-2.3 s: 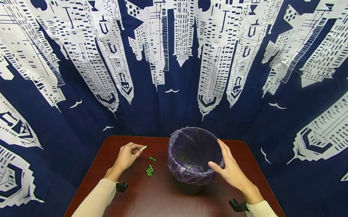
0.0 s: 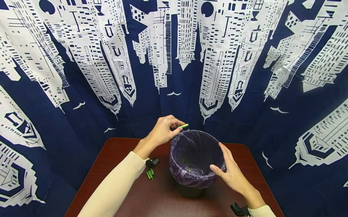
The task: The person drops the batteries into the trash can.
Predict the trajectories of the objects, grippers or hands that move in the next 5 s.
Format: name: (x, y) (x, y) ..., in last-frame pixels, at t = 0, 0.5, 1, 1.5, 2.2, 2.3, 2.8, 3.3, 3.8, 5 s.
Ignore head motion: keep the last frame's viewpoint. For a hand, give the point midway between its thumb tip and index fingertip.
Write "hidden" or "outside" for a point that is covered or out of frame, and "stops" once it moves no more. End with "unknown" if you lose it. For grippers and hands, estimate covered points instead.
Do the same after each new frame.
green and gold battery: (184, 126) (196, 127) (193, 152) hidden hidden hidden hidden hidden hidden hidden
left hand: (187, 127) (199, 128) (202, 129) (197, 130) (186, 131) (184, 132) (170, 138) (158, 148) (153, 157) (152, 174)

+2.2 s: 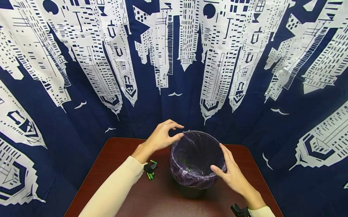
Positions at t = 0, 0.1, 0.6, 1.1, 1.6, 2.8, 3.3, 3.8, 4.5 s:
left hand: (187, 132) (185, 132) (171, 138) (158, 148) (154, 157) (152, 174) stops

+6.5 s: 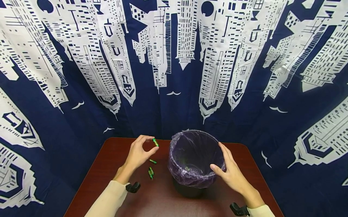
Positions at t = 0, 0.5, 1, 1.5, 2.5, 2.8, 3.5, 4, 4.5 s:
green and gold battery: (156, 143) (165, 130) (179, 126) (193, 124) (196, 170) stops
left hand: (160, 143) (170, 131) (183, 127) (196, 126) (202, 127) (198, 128) (188, 130) (179, 132) (169, 134)

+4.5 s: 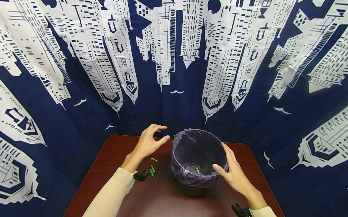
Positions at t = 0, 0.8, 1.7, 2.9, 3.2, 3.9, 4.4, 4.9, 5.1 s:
green and gold battery: (152, 173) (152, 173) (152, 173) (152, 173) (153, 173) (153, 172) (152, 172) (148, 168) (147, 166)
left hand: (172, 133) (160, 145) (155, 163) (156, 173) (156, 173) (156, 173) (155, 173) (152, 170) (150, 167)

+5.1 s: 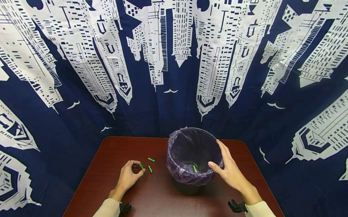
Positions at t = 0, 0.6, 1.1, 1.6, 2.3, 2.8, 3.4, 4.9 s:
green and gold battery: (142, 166) (141, 158) (144, 152) (149, 142) (163, 132) (175, 126) (188, 125) (177, 160)
left hand: (147, 167) (145, 159) (148, 152) (153, 143) (167, 133) (179, 128) (192, 126) (191, 128)

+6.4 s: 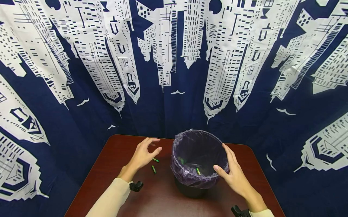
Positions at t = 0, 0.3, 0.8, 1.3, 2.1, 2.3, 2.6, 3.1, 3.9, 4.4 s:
green and gold battery: (154, 169) (154, 169) (154, 169) (154, 169) (154, 169) (154, 169) (154, 169) (153, 168) (150, 157) (152, 146)
left hand: (164, 144) (161, 148) (158, 154) (158, 160) (159, 167) (159, 169) (159, 169) (158, 168) (155, 157) (157, 146)

